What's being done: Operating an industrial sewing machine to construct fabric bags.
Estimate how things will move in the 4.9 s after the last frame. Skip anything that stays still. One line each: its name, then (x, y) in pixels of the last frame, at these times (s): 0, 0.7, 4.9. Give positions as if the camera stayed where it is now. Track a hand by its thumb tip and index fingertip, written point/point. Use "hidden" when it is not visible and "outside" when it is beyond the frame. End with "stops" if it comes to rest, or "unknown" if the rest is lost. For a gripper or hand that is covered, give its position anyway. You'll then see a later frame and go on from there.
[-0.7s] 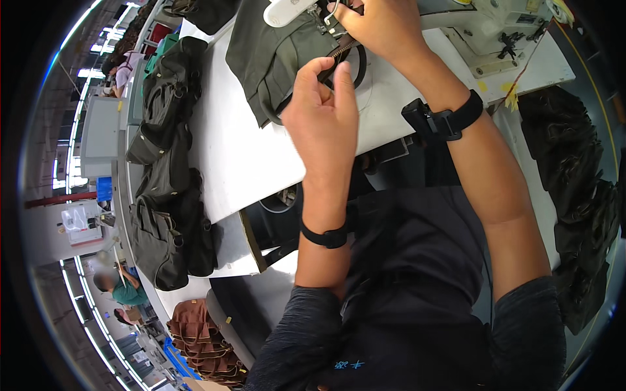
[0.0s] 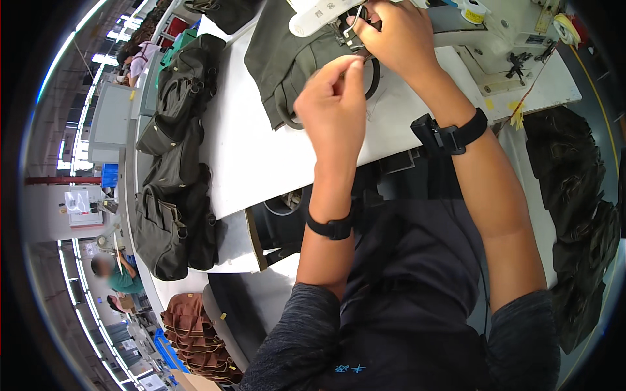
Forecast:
left hand: (354, 69)/(353, 64) (282, 87)/(269, 96) (324, 76)/(337, 54)
right hand: (352, 19)/(369, 21) (353, 22)/(372, 25) (509, 51)/(501, 43)

